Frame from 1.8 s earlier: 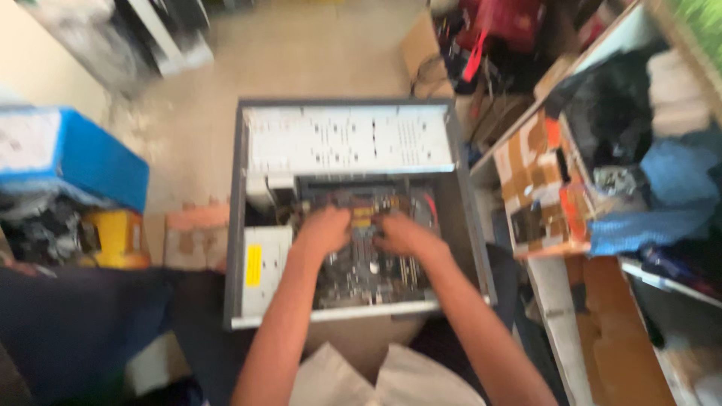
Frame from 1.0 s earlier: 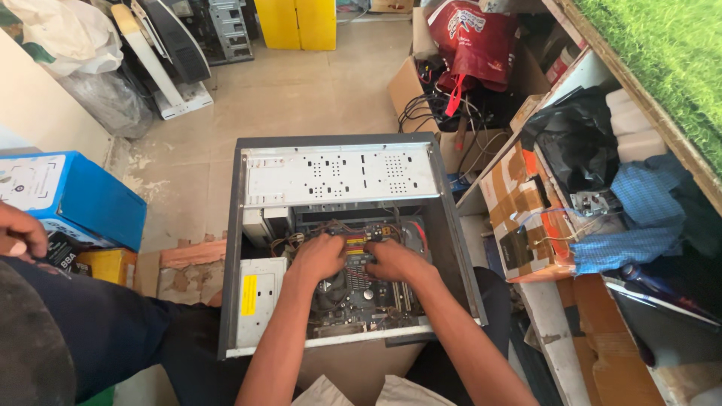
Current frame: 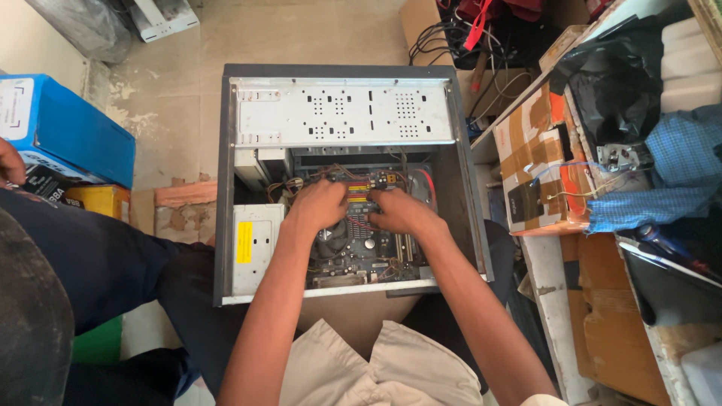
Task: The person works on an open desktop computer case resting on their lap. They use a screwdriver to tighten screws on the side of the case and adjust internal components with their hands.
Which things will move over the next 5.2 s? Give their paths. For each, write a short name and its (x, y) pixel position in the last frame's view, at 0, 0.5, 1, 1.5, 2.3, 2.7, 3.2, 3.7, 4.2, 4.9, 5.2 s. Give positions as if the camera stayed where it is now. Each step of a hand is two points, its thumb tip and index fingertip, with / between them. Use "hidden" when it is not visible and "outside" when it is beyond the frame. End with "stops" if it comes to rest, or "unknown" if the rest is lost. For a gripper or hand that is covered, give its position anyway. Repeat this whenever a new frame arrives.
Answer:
screwdriver with blue and red handle: (661, 241) (661, 241) (661, 241) (661, 241) (661, 241) (661, 241) (673, 224) (679, 228) (679, 227) stops
right hand: (370, 218)/(370, 199) (370, 219)/(370, 199) (370, 219)/(372, 203) (370, 219)/(370, 202) (544, 195)/(549, 184) (667, 239)/(688, 246) (662, 243)/(700, 229) (673, 249)/(708, 230) stops

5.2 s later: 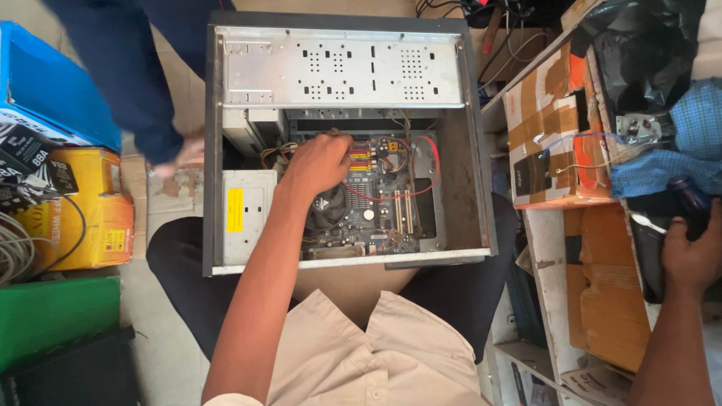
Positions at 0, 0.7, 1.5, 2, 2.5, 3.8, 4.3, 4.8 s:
open desktop computer case: (347, 143) (347, 143) (347, 143) (347, 143) (347, 143) (349, 142) (343, 133) (329, 112)
screwdriver with blue and red handle: (690, 197) (689, 199) (688, 198) (687, 198) (686, 197) (487, 278) (455, 255) (463, 182)
left hand: (345, 157)/(343, 153) (344, 157)/(342, 155) (345, 158)/(342, 155) (345, 158)/(342, 156) (344, 157)/(342, 155) (237, 144)/(210, 103) (227, 148)/(219, 102) (288, 162)/(265, 121)
right hand: (678, 227)/(716, 207) (677, 227)/(714, 208) (677, 228)/(714, 208) (677, 229)/(714, 208) (676, 229)/(712, 209) (471, 255)/(498, 248) (473, 239)/(475, 230) (470, 170)/(479, 164)

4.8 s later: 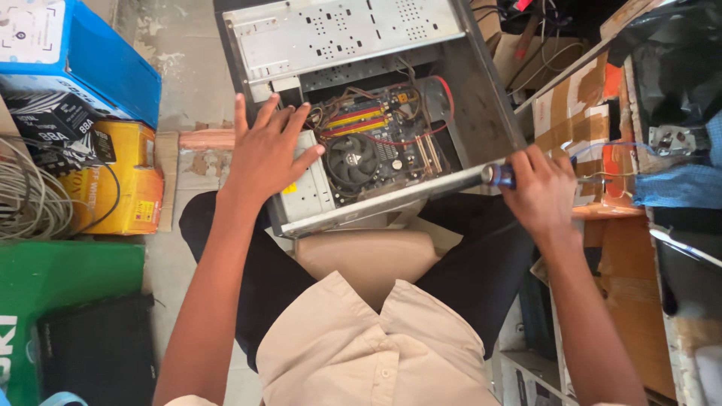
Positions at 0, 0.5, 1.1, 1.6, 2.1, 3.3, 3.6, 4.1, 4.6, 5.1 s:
open desktop computer case: (367, 101) (345, 83) (324, 71) (322, 78) (316, 87) (320, 95) (318, 88) (320, 87) (316, 81) (316, 81)
screwdriver with blue and red handle: (508, 175) (500, 108) (485, 48) (493, 149) (440, 232) (429, 236) (435, 233) (465, 211) (417, 207) (356, 210)
metal screwdriver shaft: hidden hidden hidden (453, 204) (387, 199) (385, 193) (392, 191) (424, 143) (361, 133) (277, 113)
left hand: (321, 148)/(304, 105) (327, 141)/(307, 112) (326, 122)/(298, 105) (328, 123)/(301, 111) (326, 118)/(302, 115) (323, 111)/(299, 105) (320, 107)/(297, 102) (332, 130)/(306, 127) (328, 128)/(344, 121) (292, 129)/(302, 140)
right hand: (502, 172)/(513, 167) (488, 114)/(510, 106) (462, 61)/(492, 48) (491, 122)/(489, 126) (452, 226)/(452, 223) (435, 234)/(432, 222) (441, 235)/(437, 220) (481, 216)/(472, 194) (431, 211)/(425, 186) (362, 228)/(370, 198)

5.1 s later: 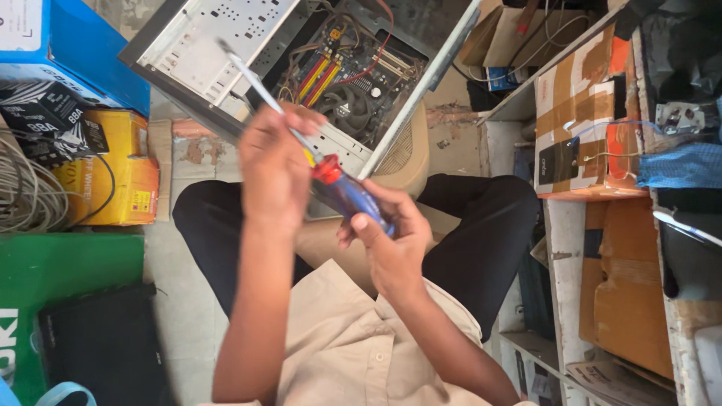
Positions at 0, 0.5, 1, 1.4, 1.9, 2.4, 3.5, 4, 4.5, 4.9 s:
screwdriver with blue and red handle: (352, 198) (392, 226) (411, 229) (427, 239) (410, 243) (442, 236) (441, 263) (433, 261) stops
metal screwdriver shaft: (267, 99) (258, 146) (293, 211) (268, 238) (314, 247) (319, 250) (391, 221) (382, 218) stops
left hand: (284, 116)/(295, 127) (240, 164)/(233, 163) (280, 224)/(263, 212) (272, 255)/(274, 239) (299, 261)/(279, 253) (256, 267)/(239, 265) (307, 123)/(297, 105) (312, 120)/(300, 98) (288, 196)/(270, 161) (302, 303)/(301, 278)
right hand: (358, 217)/(366, 186) (409, 247)/(406, 213) (429, 247)/(426, 215) (425, 247)/(426, 223) (412, 258)/(409, 229) (445, 238)/(442, 221) (438, 264)/(427, 247) (431, 259)/(419, 245) (434, 256)/(416, 247) (436, 254)/(415, 250)

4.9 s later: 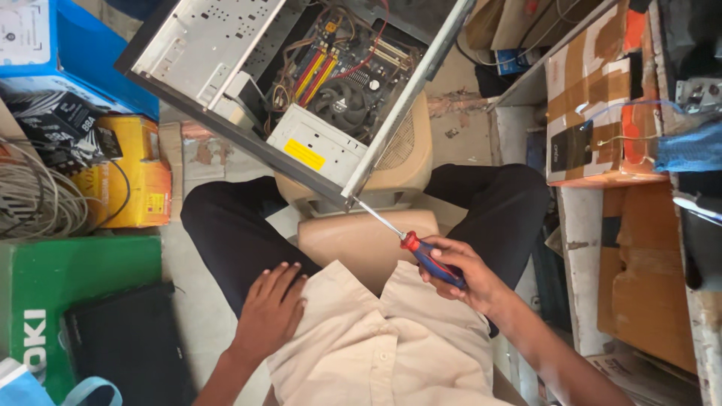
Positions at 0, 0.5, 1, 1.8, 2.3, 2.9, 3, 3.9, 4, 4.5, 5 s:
metal screwdriver shaft: (379, 217) (380, 215) (381, 215) (381, 213) (382, 216) (384, 218) (385, 219) (382, 223) (385, 222) (405, 219) (404, 218)
left hand: (303, 302)/(302, 278) (269, 365)/(273, 365) (264, 351)/(270, 354) (285, 347)/(296, 356) (300, 387)/(288, 380) (330, 367)/(326, 331) (319, 354)/(320, 328) (340, 334)/(348, 310) (338, 336)/(347, 312) (332, 337)/(341, 313) (328, 345)/(338, 321)
right hand: (436, 252)/(415, 248) (434, 249)/(411, 245) (431, 253)/(417, 240) (429, 252)/(411, 239) (428, 253)/(413, 241) (427, 257)/(413, 250) (426, 256)/(412, 250) (425, 259)/(411, 252) (425, 260)/(413, 252) (445, 256)/(430, 251) (444, 255)/(430, 251)

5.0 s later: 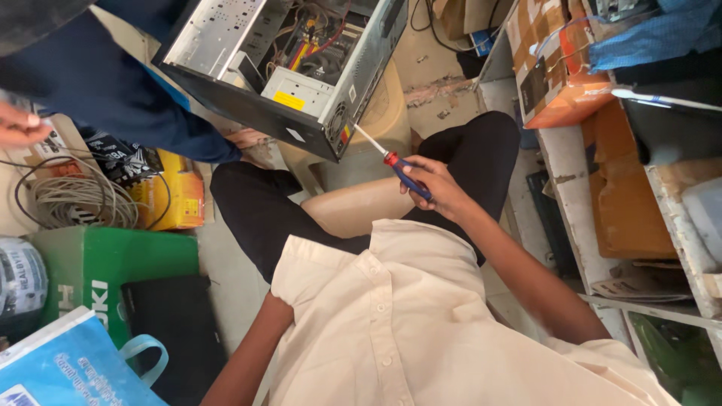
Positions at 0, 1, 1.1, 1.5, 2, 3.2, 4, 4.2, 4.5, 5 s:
open desktop computer case: (290, 53) (290, 53) (290, 53) (290, 53) (290, 53) (293, 65) (287, 68) (285, 68) (287, 74) (292, 76)
screwdriver with blue and red handle: (407, 176) (401, 182) (402, 181) (403, 174) (402, 175) (401, 169) (396, 160) (398, 156) (405, 161) (403, 170)
metal screwdriver shaft: (371, 140) (363, 151) (361, 151) (361, 143) (360, 144) (360, 141) (360, 137) (361, 136) (359, 135) (360, 143)
bunch of keys: hidden hidden hidden (188, 323) (111, 146) hidden hidden hidden hidden hidden
left hand: (327, 282)/(337, 263) (264, 314)/(264, 299) (259, 320)/(265, 307) (138, 329)/(152, 318) (131, 215)/(131, 204) (291, 75)/(284, 72) (293, 80)/(281, 75) stops
right hand: (408, 167)/(399, 169) (398, 174)/(391, 175) (399, 174)/(389, 169) (402, 172)/(391, 166) (401, 172)/(390, 167) (399, 166)/(385, 160) (390, 166)/(382, 137) (394, 162)/(390, 134) (406, 153)/(391, 143) (395, 162)/(382, 162)

